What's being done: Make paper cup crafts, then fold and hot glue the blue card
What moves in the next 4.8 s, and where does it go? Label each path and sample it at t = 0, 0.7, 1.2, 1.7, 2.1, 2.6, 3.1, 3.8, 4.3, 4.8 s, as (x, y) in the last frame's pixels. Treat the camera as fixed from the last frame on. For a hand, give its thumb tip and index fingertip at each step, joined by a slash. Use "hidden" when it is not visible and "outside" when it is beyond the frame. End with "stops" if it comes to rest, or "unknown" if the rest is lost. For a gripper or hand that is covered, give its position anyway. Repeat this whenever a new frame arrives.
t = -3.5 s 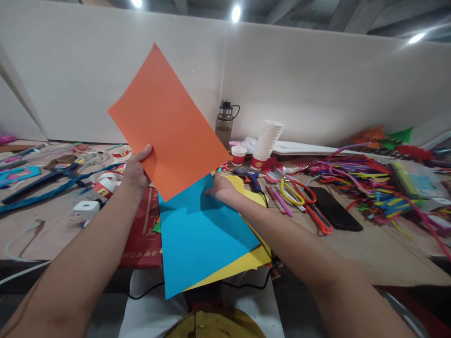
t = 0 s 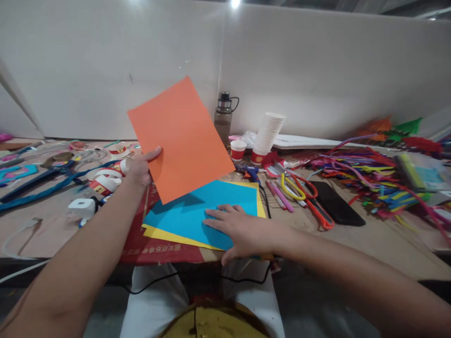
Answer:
orange card sheet: (180, 141) (190, 154) (201, 168) (205, 174) (210, 160) (222, 151) (286, 98) (208, 175) (208, 174) (205, 186)
blue card sheet: (203, 214) (209, 222) stops
stack of mostly yellow card sheets: (204, 230) (211, 245) stops
left hand: (162, 149)/(163, 142) (173, 158)/(175, 150) (177, 159)/(183, 157) (180, 158)/(182, 154) (180, 156)/(185, 153) (180, 156)/(188, 162) (154, 140)/(161, 154) (174, 152)/(187, 155) (188, 165)/(187, 155) (189, 171)/(191, 165)
right hand: (221, 265)/(200, 225) (239, 169)/(234, 175) (226, 173)/(223, 171) (229, 177)/(226, 177) (235, 171)/(231, 168) (247, 161)/(243, 160) (293, 141)/(289, 134) (237, 170)/(234, 170) (235, 173)/(230, 175) (231, 177)/(228, 183)

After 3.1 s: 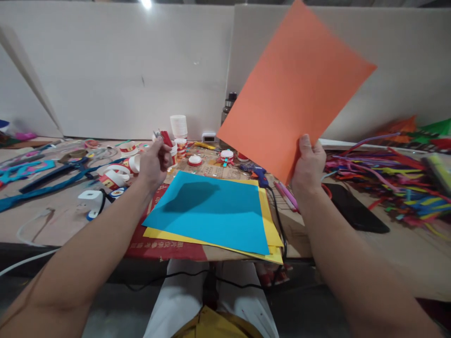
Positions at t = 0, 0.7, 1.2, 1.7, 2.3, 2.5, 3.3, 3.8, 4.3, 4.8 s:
orange card sheet: (296, 92) (213, 172) (213, 171) (211, 183) (212, 180) (214, 171) (187, 111) (183, 116) (181, 120) (183, 129)
blue card sheet: (210, 209) (210, 209) (210, 209) (210, 209) (210, 209) (210, 209) (210, 209) (212, 196) stops
stack of mostly yellow card sheets: (215, 244) (215, 244) (215, 244) (215, 244) (215, 244) (215, 244) (215, 244) (203, 209) (211, 210) (217, 236)
left hand: (162, 136)/(168, 150) (181, 148)/(193, 151) (193, 161)/(193, 152) (195, 167)/(197, 162) (193, 162)/(198, 161) (190, 160)/(197, 159) (160, 134)/(165, 125) (161, 135)/(165, 129) (160, 135)/(163, 131) (163, 138)/(167, 131)
right hand: (304, 136)/(299, 130) (244, 167)/(241, 167) (241, 170)/(237, 173) (238, 174)/(234, 181) (240, 172)/(239, 180) (243, 169)/(239, 173) (216, 252)/(204, 209) (218, 217)/(230, 228) (221, 208)/(233, 220) (221, 216)/(216, 217)

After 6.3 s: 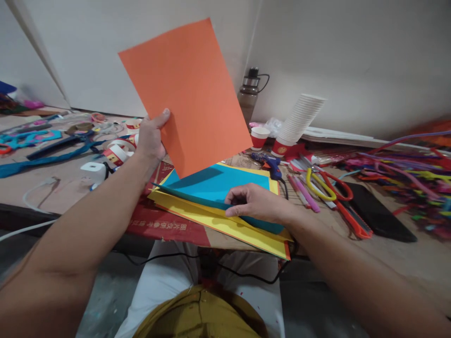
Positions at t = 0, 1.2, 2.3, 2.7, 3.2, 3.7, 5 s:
orange card sheet: (190, 99) (187, 100) (189, 90) (188, 91) (189, 96) (178, 91) (152, 84)
blue card sheet: (220, 189) (219, 187) (210, 182) (210, 182) (211, 183) (218, 164) (217, 172)
yellow card sheet: (215, 219) (215, 219) (215, 219) (215, 219) (202, 212) (208, 172) (205, 179)
left hand: (171, 112)/(170, 105) (168, 109)/(169, 104) (171, 111)/(168, 105) (172, 112)/(170, 106) (173, 113)/(171, 107) (167, 110)/(163, 104) (157, 106)/(153, 101)
right hand: (224, 214)/(230, 210) (226, 216)/(222, 212) (230, 205)/(221, 202) (220, 223)/(217, 213) (220, 219)/(222, 220) (237, 189)/(236, 192) (234, 193)/(236, 198)

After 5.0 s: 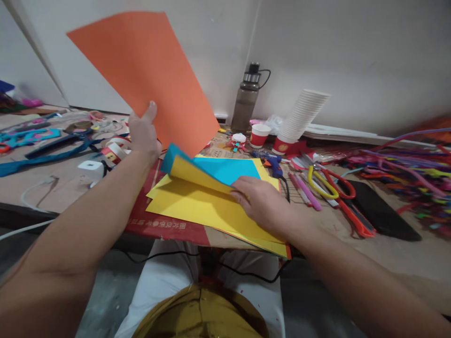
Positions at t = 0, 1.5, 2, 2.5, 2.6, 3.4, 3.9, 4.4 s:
orange card sheet: (149, 80) (168, 93) (167, 95) (167, 98) (168, 97) (176, 96) (180, 100) (159, 78)
blue card sheet: (217, 170) (200, 176) (200, 182) (205, 178) (206, 178) (206, 179) (200, 185) (204, 160)
yellow card sheet: (204, 177) (197, 213) (193, 207) (194, 195) (194, 193) (197, 191) (195, 219) (195, 219)
left hand: (155, 103)/(151, 97) (161, 105)/(156, 99) (163, 107)/(158, 101) (162, 107)/(160, 101) (162, 107)/(160, 101) (167, 107)/(165, 101) (168, 109)/(166, 103) (163, 103)/(158, 96)
right hand: (234, 192)/(236, 196) (223, 193)/(233, 208) (212, 211)/(213, 209) (215, 204)/(224, 210) (216, 202)/(228, 211) (219, 200)/(241, 201) (220, 199)/(241, 203) (239, 178)/(252, 189)

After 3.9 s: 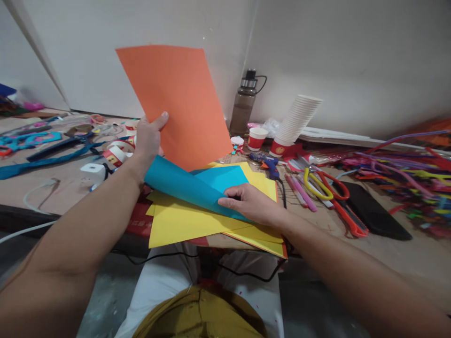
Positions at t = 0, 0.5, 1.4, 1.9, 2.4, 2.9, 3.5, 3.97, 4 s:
orange card sheet: (180, 105) (160, 85) (124, 77) (140, 82) (147, 84) (143, 81) (182, 116) (218, 180) (216, 183)
blue card sheet: (199, 187) (202, 163) (190, 185) (196, 190) (196, 189) (204, 142) (261, 76) (279, 109) (271, 119)
yellow card sheet: (194, 220) (194, 220) (194, 224) (189, 222) (191, 221) (206, 166) (354, 73) (411, 70) (408, 70)
left hand: (168, 113)/(166, 108) (163, 108)/(158, 102) (136, 101)/(129, 93) (149, 105)/(144, 98) (153, 106)/(147, 99) (148, 105)/(144, 95) (161, 110)/(165, 103) (206, 154)/(210, 152) (207, 156)/(211, 155)
right hand: (219, 200)/(239, 204) (236, 180)/(249, 190) (216, 225)/(224, 216) (211, 224)/(218, 219) (215, 226)/(219, 218) (241, 182)/(247, 190) (359, 126)/(397, 104) (402, 118)/(400, 119) (407, 119)/(407, 118)

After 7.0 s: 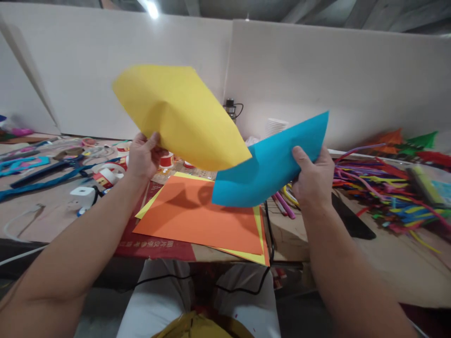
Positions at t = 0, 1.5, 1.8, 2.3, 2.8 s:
blue card sheet: (275, 164) (245, 148) (236, 215) (240, 191) (202, 193)
yellow card sheet: (180, 115) (215, 150) (208, 151) (218, 158) (168, 167)
left hand: (161, 133)/(158, 131) (189, 155)/(198, 152) (182, 150)/(179, 147) (185, 152)/(178, 135) (167, 140)/(175, 153)
right hand: (296, 147)/(299, 142) (233, 157)/(223, 151) (238, 154)/(234, 141) (242, 159)/(244, 156) (226, 203)/(220, 207)

